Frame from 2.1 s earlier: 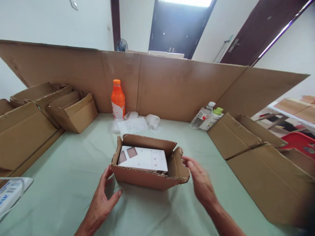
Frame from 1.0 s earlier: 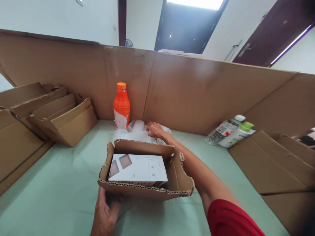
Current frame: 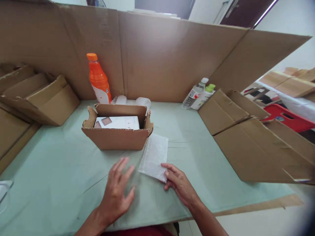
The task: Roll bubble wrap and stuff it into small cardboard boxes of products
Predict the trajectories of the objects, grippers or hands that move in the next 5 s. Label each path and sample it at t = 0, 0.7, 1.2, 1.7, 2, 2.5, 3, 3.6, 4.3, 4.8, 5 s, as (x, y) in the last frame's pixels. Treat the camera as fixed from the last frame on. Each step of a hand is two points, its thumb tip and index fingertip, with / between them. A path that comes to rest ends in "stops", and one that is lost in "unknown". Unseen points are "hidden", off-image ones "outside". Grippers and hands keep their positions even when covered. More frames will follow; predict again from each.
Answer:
bubble wrap sheet: (155, 157) (154, 161) (156, 161) (153, 172) (152, 171) (148, 167) (141, 182) (144, 188) (149, 137) (135, 122) (136, 122)
left hand: (129, 183)/(134, 166) (146, 172)/(150, 158) (150, 166)/(155, 158) (149, 174)/(152, 167) (144, 171)/(147, 165) (141, 167)/(139, 157) (142, 188)/(130, 164) (142, 193)/(139, 168) (110, 146)/(111, 129) (108, 135)/(115, 121) (109, 135)/(115, 123)
right hand: (164, 170)/(160, 165) (165, 193)/(156, 185) (165, 180)/(155, 174) (165, 182)/(157, 178) (161, 170)/(155, 167) (158, 173)/(151, 170) (152, 189)/(147, 184) (148, 190)/(144, 181) (163, 138)/(160, 130) (146, 115)/(147, 123) (146, 119)/(143, 123)

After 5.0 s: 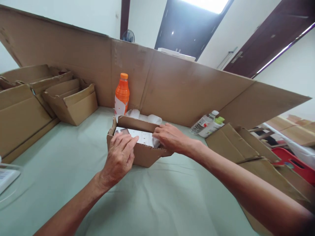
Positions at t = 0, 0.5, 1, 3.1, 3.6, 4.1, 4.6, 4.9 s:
small cardboard box with white product carton: (139, 144) (139, 144) (140, 143) (41, 134) (41, 128) (38, 131) stops
bubble wrap sheet: (157, 142) (159, 139) (160, 140) (51, 103) stops
small cardboard box with red product: (72, 103) (72, 103) (72, 103) (72, 103) (72, 103) (72, 103) (72, 103) (78, 94)
left hand: (129, 148)/(139, 138) (130, 148)/(140, 138) (131, 148)/(140, 138) (52, 162)/(24, 153) (41, 158)/(18, 149) (81, 154)/(83, 144) (100, 144)/(104, 140) (100, 144)/(104, 140)
right hand: (161, 139)/(158, 142) (163, 140)/(160, 137) (163, 144)/(156, 139) (71, 135)/(70, 117) (68, 151)/(60, 144) (97, 138)/(95, 133) (102, 118)/(102, 114) (91, 97)/(92, 97)

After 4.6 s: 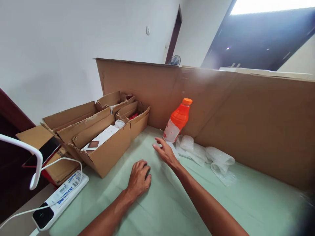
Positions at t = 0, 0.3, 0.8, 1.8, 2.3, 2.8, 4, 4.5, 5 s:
small cardboard box with tissue packs: hidden hidden hidden hidden hidden hidden outside (229, 221) (230, 229)
bubble wrap sheet: (193, 153) (193, 153) (193, 153) (193, 153) (193, 153) (193, 153) (193, 153) (193, 153) (209, 158)
right hand: (154, 145)/(153, 139) (145, 121)/(144, 120) (140, 130)/(140, 128) (211, 184)/(206, 174) outside unknown

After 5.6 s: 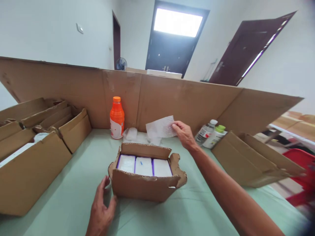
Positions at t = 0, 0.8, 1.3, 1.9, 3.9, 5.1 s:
small cardboard box with tissue packs: (147, 174) (144, 180) stops
bubble wrap sheet: (160, 128) outside (135, 234) (138, 231) (141, 164) (148, 164)
left hand: (112, 193)/(105, 178) outside (102, 221)/(103, 200) (104, 228)/(108, 215) (132, 166)/(125, 173) (147, 164)/(141, 169)
right hand: (171, 125)/(169, 127) outside/(205, 235) (174, 220)/(172, 211) (172, 227)/(169, 218) (157, 168)/(155, 174) (192, 183)/(187, 179)

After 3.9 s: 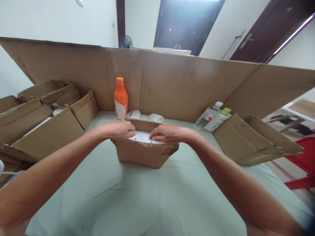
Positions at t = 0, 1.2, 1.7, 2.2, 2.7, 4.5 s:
small cardboard box with tissue packs: (145, 147) (145, 147) (147, 144) (98, 127) (95, 109) (91, 111)
small cardboard box with white product carton: (249, 140) (249, 140) (249, 140) (249, 140) hidden (243, 146)
bubble wrap sheet: (143, 137) (150, 139) (91, 107) stops
left hand: (134, 135)/(128, 139) (146, 132)/(141, 137) (124, 157)/(121, 142) (99, 157)/(86, 146) (103, 130)/(94, 122) unknown
right hand: (155, 138)/(153, 143) (185, 151)/(182, 149) (159, 160)/(162, 156) (114, 135)/(116, 122) (104, 130)/(105, 118) (244, 147)/(242, 149)

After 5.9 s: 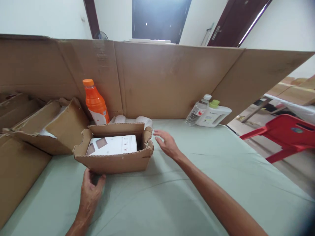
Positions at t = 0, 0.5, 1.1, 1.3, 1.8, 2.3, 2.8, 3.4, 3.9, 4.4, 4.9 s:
bubble wrap sheet: (144, 123) (145, 122) (177, 125) (197, 153) (185, 198) (164, 230) outside (153, 234) (153, 230) outside (154, 235)
right hand: (154, 139)/(148, 137) (156, 123)/(149, 123) (188, 120)/(187, 118) (211, 140)/(215, 135) (195, 158)/(195, 153) (190, 202)/(183, 187) (150, 227)/(143, 209) outside outside outside outside

